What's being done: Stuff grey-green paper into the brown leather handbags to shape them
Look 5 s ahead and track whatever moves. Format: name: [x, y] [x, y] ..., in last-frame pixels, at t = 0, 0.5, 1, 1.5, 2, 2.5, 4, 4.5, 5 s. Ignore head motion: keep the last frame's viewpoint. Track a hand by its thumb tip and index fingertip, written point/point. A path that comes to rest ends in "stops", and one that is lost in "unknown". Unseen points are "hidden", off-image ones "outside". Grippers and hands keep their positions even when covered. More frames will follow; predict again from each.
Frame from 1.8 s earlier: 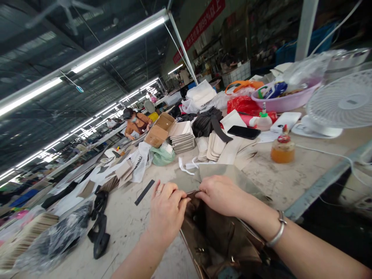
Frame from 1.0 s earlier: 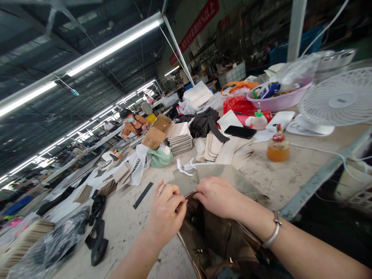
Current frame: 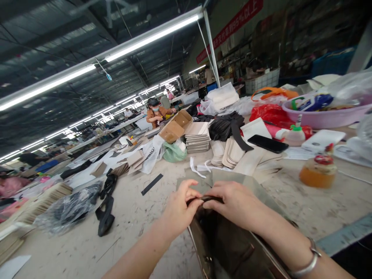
brown leather handbag: [231, 244] [226, 243] [229, 245] [235, 252] [238, 252] [236, 251] [228, 239] [227, 238] [230, 241]
left hand: [198, 203]/[197, 185] [198, 204]/[198, 209] [198, 207]/[196, 193] [198, 198]/[201, 198] [199, 198]/[201, 203] [197, 202]/[198, 204] [193, 203]/[194, 212] [194, 206]/[193, 209] [194, 204]/[194, 198]
right hand: [208, 203]/[206, 199] [210, 198]/[208, 203] [209, 196]/[211, 203] [209, 196]/[212, 202] [210, 196]/[214, 203] [209, 197]/[210, 204] [211, 194]/[212, 202] [210, 195]/[210, 202] [210, 198]/[211, 205]

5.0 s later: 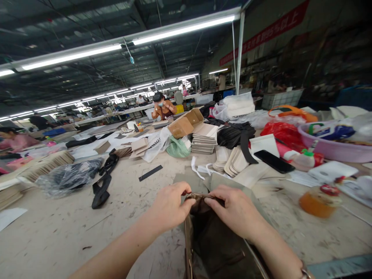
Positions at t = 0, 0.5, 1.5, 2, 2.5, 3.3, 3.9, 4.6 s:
left hand: [191, 200]/[193, 194] [197, 198]/[200, 204] [199, 201]/[202, 201] [197, 197]/[202, 198] [196, 198]/[198, 195] [193, 194]/[196, 196] [192, 193]/[195, 195] [193, 194]/[197, 202]
right hand: [209, 198]/[208, 205] [211, 197]/[207, 201] [210, 198]/[207, 202] [210, 196]/[208, 202] [211, 195]/[209, 201] [209, 196]/[209, 204] [208, 196]/[209, 205] [214, 208]/[209, 194]

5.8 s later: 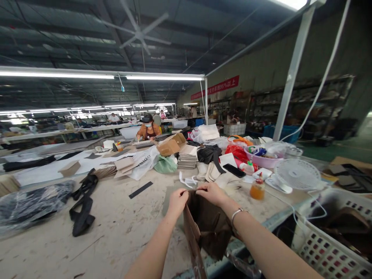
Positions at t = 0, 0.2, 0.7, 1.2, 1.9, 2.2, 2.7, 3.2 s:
right hand: [198, 192]/[195, 193] [198, 193]/[196, 194] [197, 190]/[196, 193] [198, 195]/[197, 194] [199, 196]/[196, 192] [194, 192]/[193, 193] [190, 189]/[194, 192] [194, 192]/[193, 192]

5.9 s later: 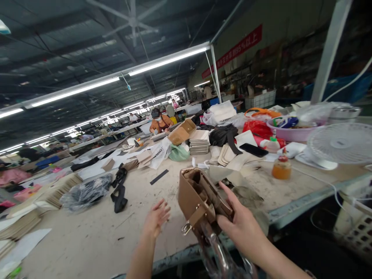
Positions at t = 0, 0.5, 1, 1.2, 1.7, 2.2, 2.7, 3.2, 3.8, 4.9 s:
brown leather handbag: [202, 201] [200, 207] [189, 207] [186, 206] [195, 218] [197, 213] [197, 214] [198, 214] [199, 214] [199, 210]
left hand: [167, 202]/[167, 200] [196, 224]/[182, 198] [177, 211]/[180, 195] [179, 211]/[182, 195] [187, 209]/[187, 194] [185, 202]/[188, 198] [186, 203]/[190, 197] [187, 204]/[192, 198] [188, 204]/[191, 197] [189, 198]/[182, 182]
right hand: [218, 216]/[218, 184] [213, 215]/[215, 192] unknown

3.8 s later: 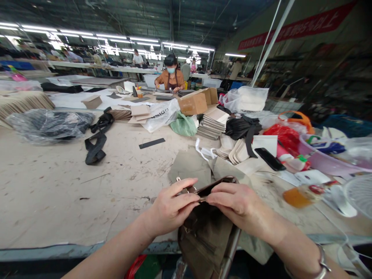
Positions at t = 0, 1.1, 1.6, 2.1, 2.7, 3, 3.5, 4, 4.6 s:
brown leather handbag: [208, 231] [208, 225] [213, 222] [211, 216] [208, 214] [213, 212] [217, 205] [214, 206] [217, 213]
left hand: [192, 204]/[200, 200] [195, 197]/[195, 173] [193, 193]/[197, 175] [192, 190]/[195, 173] [207, 192]/[205, 178] [207, 182]/[207, 184] [207, 181]/[202, 187] [209, 191]/[210, 185] [212, 179]/[205, 185]
right hand: [216, 202]/[207, 205] [211, 189]/[207, 194] [212, 193]/[216, 193] [218, 182]/[219, 178] [218, 178]/[217, 180] [220, 182]/[218, 170] [240, 179]/[237, 171] [237, 177]/[235, 174] [243, 186]/[240, 190]

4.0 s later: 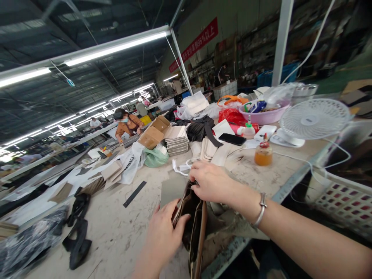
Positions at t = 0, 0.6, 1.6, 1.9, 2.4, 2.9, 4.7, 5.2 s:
brown leather handbag: [192, 225] [198, 230] [195, 222] [193, 221] [194, 222] [195, 223] [191, 217] [187, 218]
left hand: [184, 213]/[184, 205] [183, 199]/[182, 208] [189, 197]/[189, 198] [187, 201]/[187, 201] [185, 196]/[184, 202] [189, 191]/[186, 196] [184, 179]/[183, 185] unknown
right hand: [195, 185]/[194, 183] [202, 190]/[202, 194] [192, 185]/[193, 187] [191, 185]/[192, 186] [192, 182]/[192, 185] [205, 187]/[194, 164] unknown

